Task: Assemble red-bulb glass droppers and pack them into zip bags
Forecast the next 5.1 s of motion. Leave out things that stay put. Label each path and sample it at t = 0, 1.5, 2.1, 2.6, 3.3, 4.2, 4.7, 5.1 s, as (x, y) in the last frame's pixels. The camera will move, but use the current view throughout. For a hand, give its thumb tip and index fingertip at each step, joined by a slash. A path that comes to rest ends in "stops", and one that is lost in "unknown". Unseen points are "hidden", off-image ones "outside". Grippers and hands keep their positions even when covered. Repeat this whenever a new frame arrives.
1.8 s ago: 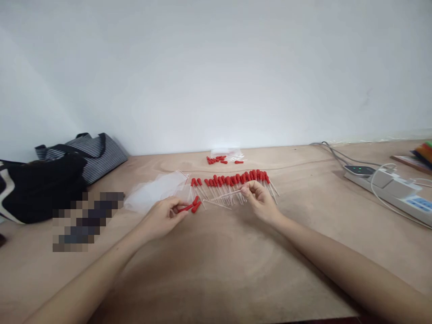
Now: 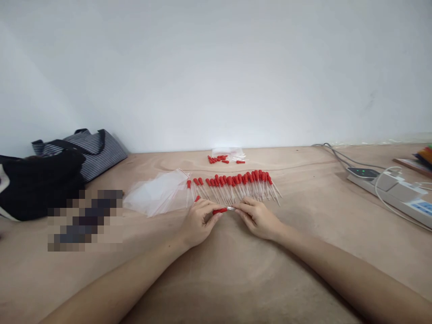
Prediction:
red rubber bulb: (220, 211) (219, 216) (220, 215) (196, 173) (200, 181) stops
glass dropper tube: (234, 209) (230, 217) (229, 215) (211, 179) (205, 192) stops
red rubber bulb: (196, 208) (196, 208) (196, 208) (196, 208) (196, 208) (200, 210) (223, 223) (219, 215)
glass dropper tube: (219, 205) (219, 205) (219, 205) (219, 205) (219, 205) (224, 214) (232, 214) (238, 211)
left hand: (221, 214)/(225, 211) (225, 217)/(224, 220) (225, 216)/(224, 217) (199, 173)/(196, 164) (209, 179)/(207, 170) (197, 214)/(199, 208) (222, 224)/(225, 222) (218, 218)/(221, 217)
right hand: (238, 213)/(229, 210) (235, 220)/(229, 219) (230, 218)/(224, 220) (240, 212)/(234, 205) (230, 212)/(226, 209) (237, 215)/(240, 217) (235, 216)/(234, 216) (244, 211)/(243, 215)

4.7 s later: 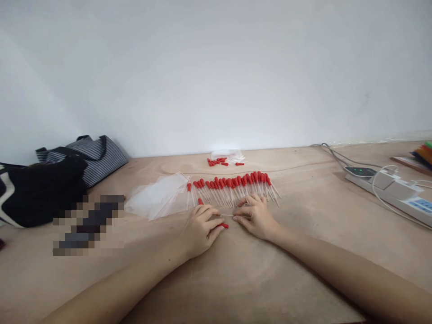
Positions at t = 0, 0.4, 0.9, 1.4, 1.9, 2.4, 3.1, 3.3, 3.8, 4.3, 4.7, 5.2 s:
red rubber bulb: (223, 225) (219, 217) (218, 216) (217, 215) (219, 217) (220, 221) (220, 221) (221, 221) (220, 221) (218, 211) (215, 201) (201, 183)
glass dropper tube: (232, 216) (238, 213) (235, 214) (232, 216) (231, 219) (232, 220) (230, 221) (230, 221) (228, 221) (231, 214) (229, 214) (206, 195)
left hand: (223, 226)/(226, 224) (218, 220)/(221, 219) (218, 219)/(220, 218) (217, 217)/(219, 217) (217, 217)/(222, 220) (220, 219)/(223, 223) (221, 219)/(225, 222) (222, 219)/(226, 223) (221, 219)/(226, 223) (218, 216)/(213, 203) (217, 197)/(215, 192) (208, 180)/(197, 172)
right hand: (235, 217)/(234, 217) (244, 212)/(243, 216) (243, 216)/(241, 220) (240, 219)/(235, 220) (240, 221)/(233, 222) (242, 222)/(234, 222) (237, 221)/(233, 223) (235, 221)/(232, 224) (231, 220)/(232, 227) (235, 213)/(232, 219) (231, 220)/(224, 213) (234, 217)/(229, 211)

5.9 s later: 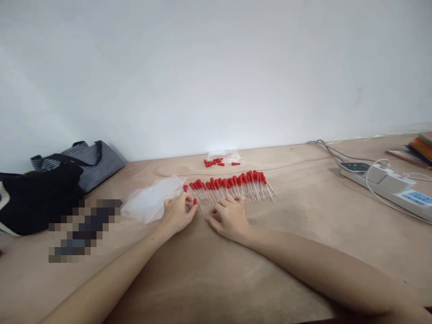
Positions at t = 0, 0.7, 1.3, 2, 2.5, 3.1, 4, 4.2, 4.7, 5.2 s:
red rubber bulb: (195, 202) (199, 211) (208, 214) (213, 212) (215, 214) (217, 219) (217, 219) (216, 219) (218, 220) (208, 205)
glass dropper tube: (203, 212) (225, 213) (231, 216) (229, 210) (227, 214) (226, 218) (228, 218) (227, 219) (228, 219) (223, 213)
left hand: (196, 205)/(192, 203) (198, 215)/(200, 212) (210, 217)/(213, 214) (215, 215)/(218, 213) (218, 215)/(220, 216) (221, 217)/(222, 221) (222, 220)/(222, 216) (221, 219)/(220, 220) (222, 218)/(221, 220) (213, 207)/(210, 205)
right hand: (209, 217)/(215, 216) (240, 212)/(243, 215) (235, 216)/(239, 214) (236, 210)/(232, 212) (234, 215)/(229, 216) (239, 216)/(232, 218) (232, 217)/(230, 217) (231, 218)/(230, 220) (230, 217)/(231, 223) (229, 221)/(222, 215)

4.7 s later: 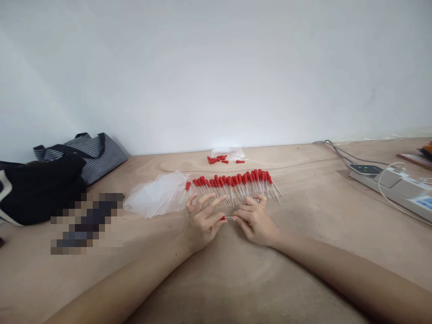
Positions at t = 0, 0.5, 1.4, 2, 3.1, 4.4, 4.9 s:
red rubber bulb: (222, 219) (212, 203) (207, 180) (202, 180) (202, 180) hidden hidden
glass dropper tube: (232, 218) (226, 212) (210, 193) (207, 192) (207, 192) hidden hidden
clear zip bag: hidden hidden hidden (164, 198) (166, 195) (208, 222) (208, 225)
left hand: (226, 217)/(225, 218) (217, 205)/(214, 203) (215, 181)/(213, 179) (213, 239)/(221, 222) (182, 203)/(185, 202) (227, 237)/(228, 225) (230, 239)/(230, 208)
right hand: (234, 216)/(234, 222) (233, 219)/(226, 213) (235, 222)/(231, 217) (241, 244)/(226, 221) (240, 243)/(227, 222) (240, 233)/(230, 220) (238, 241)/(230, 229)

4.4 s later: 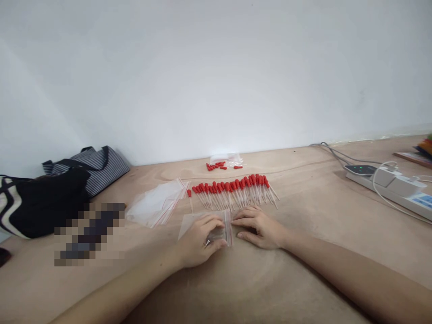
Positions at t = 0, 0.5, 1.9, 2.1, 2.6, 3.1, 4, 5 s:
clear zip bag: (206, 228) (206, 231) (214, 230) (214, 230) (214, 230) (215, 230) (216, 234) (218, 235)
red-bulb glass dropper: hidden (268, 188) (267, 187) (267, 188) (260, 190) (236, 215) (222, 240) (220, 237)
left hand: (226, 242)/(227, 231) (229, 244)/(229, 213) (221, 241)/(224, 216) (221, 242)/(224, 217) (221, 242)/(224, 216) (221, 241)/(224, 215) (215, 254)/(223, 228) (216, 253)/(223, 229)
right hand: (240, 238)/(229, 226) (238, 246)/(229, 235) (254, 176)/(257, 175) (252, 176)/(255, 176) (260, 169)/(261, 177) (245, 200)/(247, 206) (235, 234)/(232, 234) (257, 179)/(260, 179)

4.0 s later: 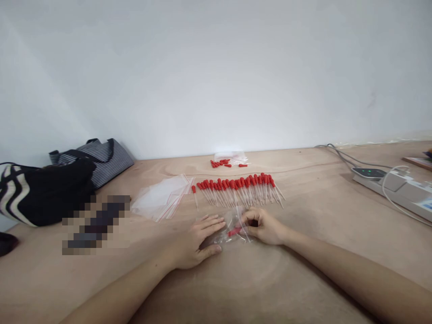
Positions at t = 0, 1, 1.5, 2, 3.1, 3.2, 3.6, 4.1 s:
red-bulb glass dropper: (274, 188) (274, 187) (263, 195) (240, 217) (225, 225) stops
red-bulb glass dropper: hidden hidden hidden (275, 187) (273, 187) (273, 187) (267, 191) (247, 215)
right hand: (239, 231)/(237, 231) (262, 178)/(265, 177) (265, 180)/(265, 183) (250, 210)/(252, 209) (262, 178)/(265, 180) (263, 177)/(266, 179) (266, 174)/(271, 178) (253, 206)/(258, 204)

